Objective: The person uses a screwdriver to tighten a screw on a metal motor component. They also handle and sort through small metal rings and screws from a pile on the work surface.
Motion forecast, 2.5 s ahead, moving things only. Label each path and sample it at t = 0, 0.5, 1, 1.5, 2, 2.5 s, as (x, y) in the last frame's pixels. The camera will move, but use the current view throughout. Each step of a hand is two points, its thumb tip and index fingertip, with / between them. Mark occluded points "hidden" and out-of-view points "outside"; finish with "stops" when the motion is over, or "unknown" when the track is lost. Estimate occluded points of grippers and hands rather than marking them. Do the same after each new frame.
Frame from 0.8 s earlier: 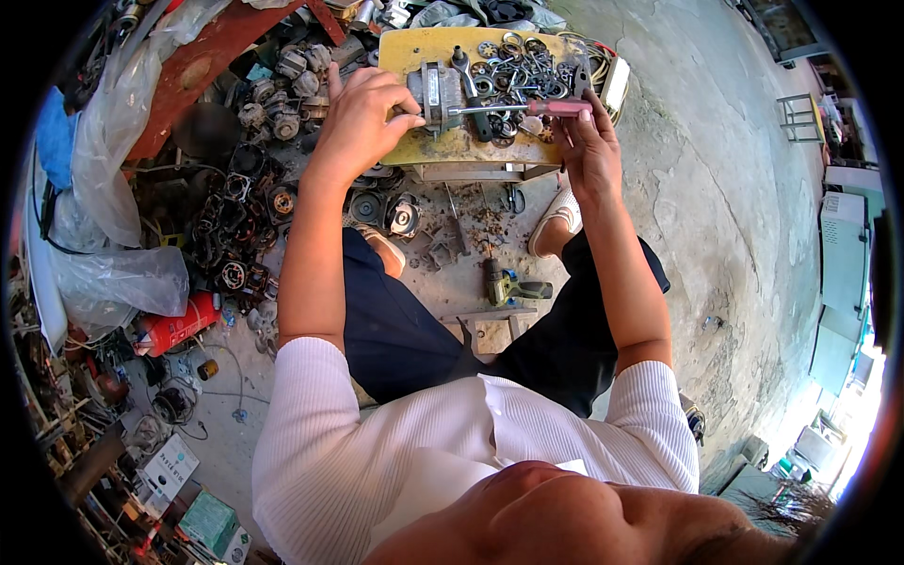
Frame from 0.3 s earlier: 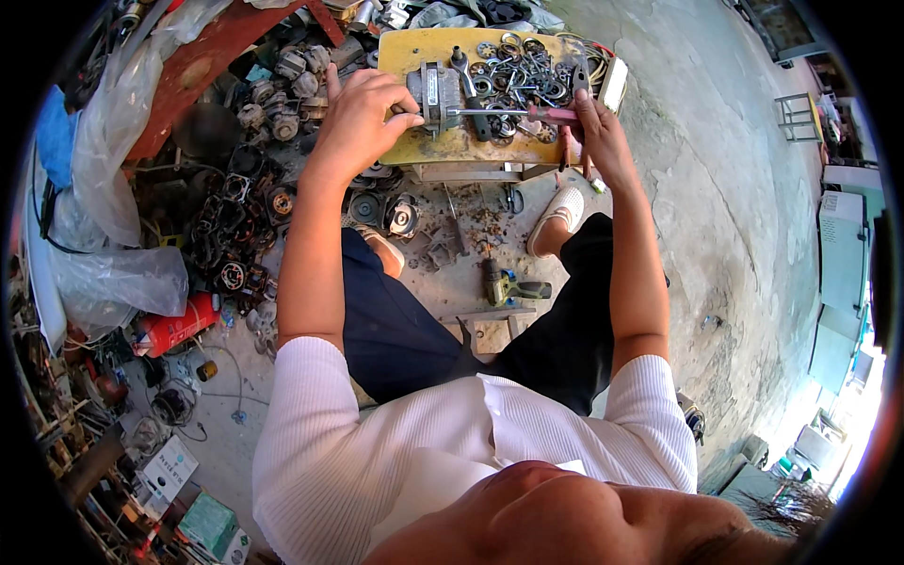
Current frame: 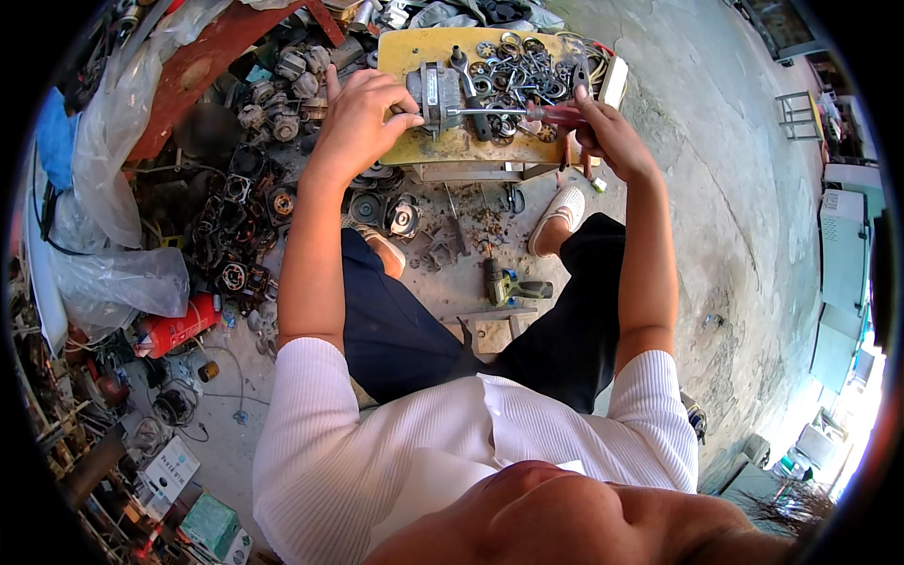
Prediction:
right hand: (575, 99)/(562, 115) (569, 96)/(562, 126) (565, 99)/(556, 114) (564, 91)/(554, 113) (558, 103)/(554, 123) (553, 109)/(551, 126)

